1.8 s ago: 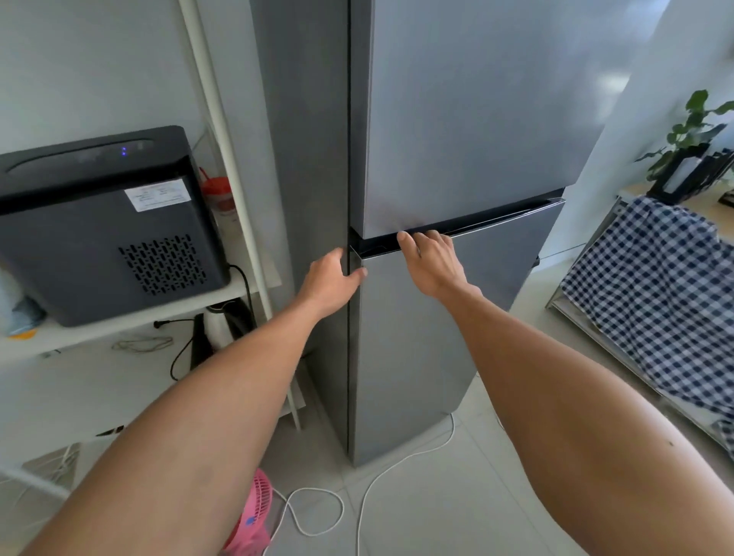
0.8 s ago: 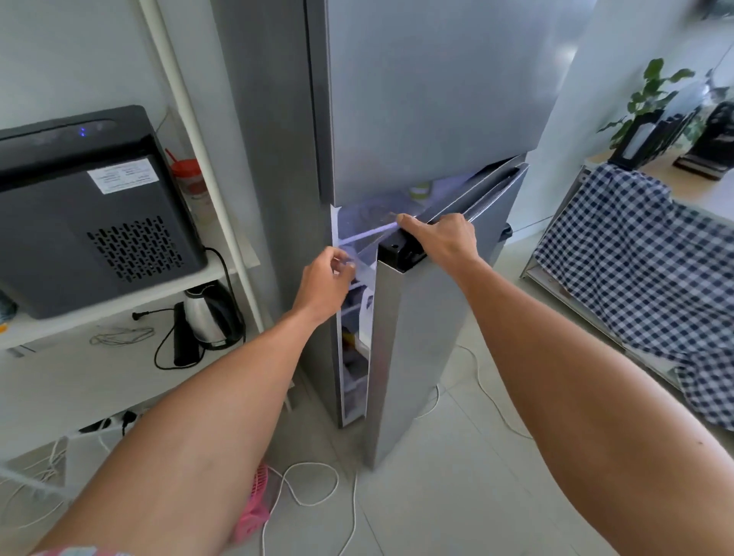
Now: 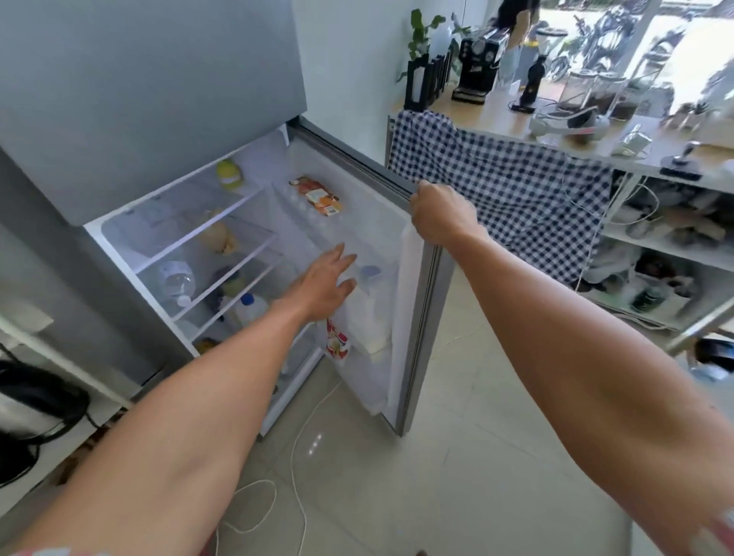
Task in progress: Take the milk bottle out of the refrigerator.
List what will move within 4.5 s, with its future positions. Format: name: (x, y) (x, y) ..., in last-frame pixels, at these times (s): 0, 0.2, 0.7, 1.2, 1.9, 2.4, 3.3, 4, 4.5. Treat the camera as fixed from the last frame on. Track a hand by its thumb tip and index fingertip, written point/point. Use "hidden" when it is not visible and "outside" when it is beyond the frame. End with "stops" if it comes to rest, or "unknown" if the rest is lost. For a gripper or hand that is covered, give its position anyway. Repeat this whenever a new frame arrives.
grey lower refrigerator door: (361, 269) (383, 256) (400, 241) (399, 230) (403, 240) (374, 268) (256, 288) (257, 271) (266, 270)
white plastic milk bottle: (368, 312) (368, 312) (368, 312) (403, 299) (368, 303) (312, 312) (153, 331) (127, 327) (173, 298)
blue bottle cap: (370, 273) (370, 273) (370, 273) (395, 263) (340, 264) (293, 259) (103, 270) (62, 267) (113, 232)
left hand: (353, 278)/(352, 250) (393, 270)/(390, 242) (401, 266)/(397, 258) (409, 266)/(428, 274) (357, 254)/(376, 281) (292, 269)/(303, 292) (55, 294)/(79, 324) (31, 287)/(38, 322) (100, 243)/(106, 284)
right hand: (425, 200)/(423, 203) (466, 199)/(464, 170) (487, 193)/(485, 160) (480, 193)/(480, 164) (485, 197)/(480, 165) (425, 215)/(430, 211) (184, 268)/(180, 249) (181, 261)/(127, 230) (202, 275)/(185, 313)

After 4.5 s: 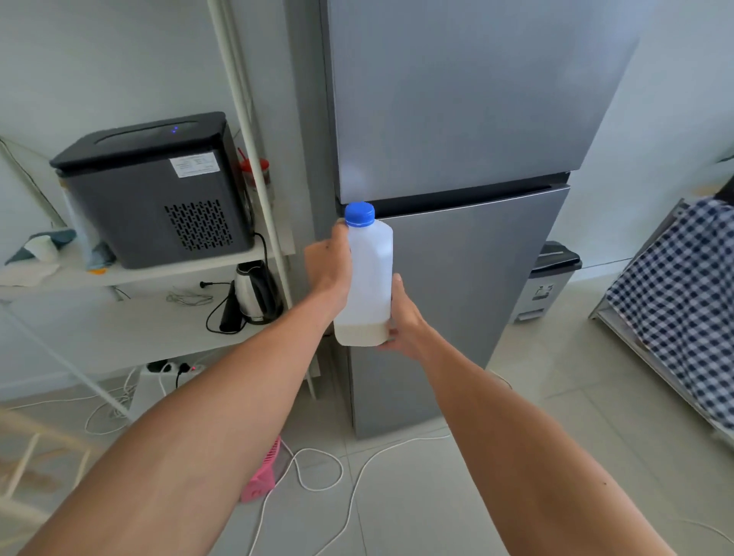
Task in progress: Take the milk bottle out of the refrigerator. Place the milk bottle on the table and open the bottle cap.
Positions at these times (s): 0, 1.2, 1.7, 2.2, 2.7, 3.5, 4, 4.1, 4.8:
white plastic milk bottle: (366, 280) outside hidden hidden hidden hidden hidden hidden hidden
blue bottle cap: (359, 213) outside hidden hidden hidden hidden hidden hidden hidden
left hand: (349, 224)/(336, 254) outside unknown
right hand: (396, 279)/(367, 300) outside unknown

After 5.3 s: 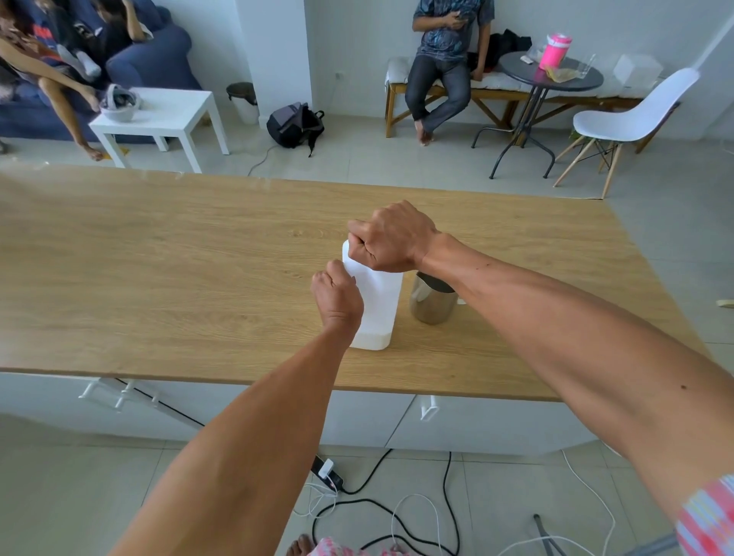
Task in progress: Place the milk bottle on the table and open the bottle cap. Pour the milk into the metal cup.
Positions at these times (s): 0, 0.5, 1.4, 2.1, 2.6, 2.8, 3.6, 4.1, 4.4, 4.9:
blue bottle cap: hidden (369, 237) (396, 202) (427, 342) stops
left hand: (334, 267)/(341, 285) (339, 267)/(351, 287) (335, 273)/(343, 288) (341, 273)/(345, 287) (342, 273)/(344, 289) (343, 268)/(341, 289) (386, 228)/(367, 254) (397, 248)/(381, 271) (398, 252)/(383, 270) (406, 249)/(387, 264)
right hand: (359, 232)/(377, 240) (360, 243)/(372, 235) (378, 219)/(390, 200) (414, 348)/(425, 336) (478, 280)/(474, 272) (471, 285)/(463, 291) (449, 305)/(437, 307) stops

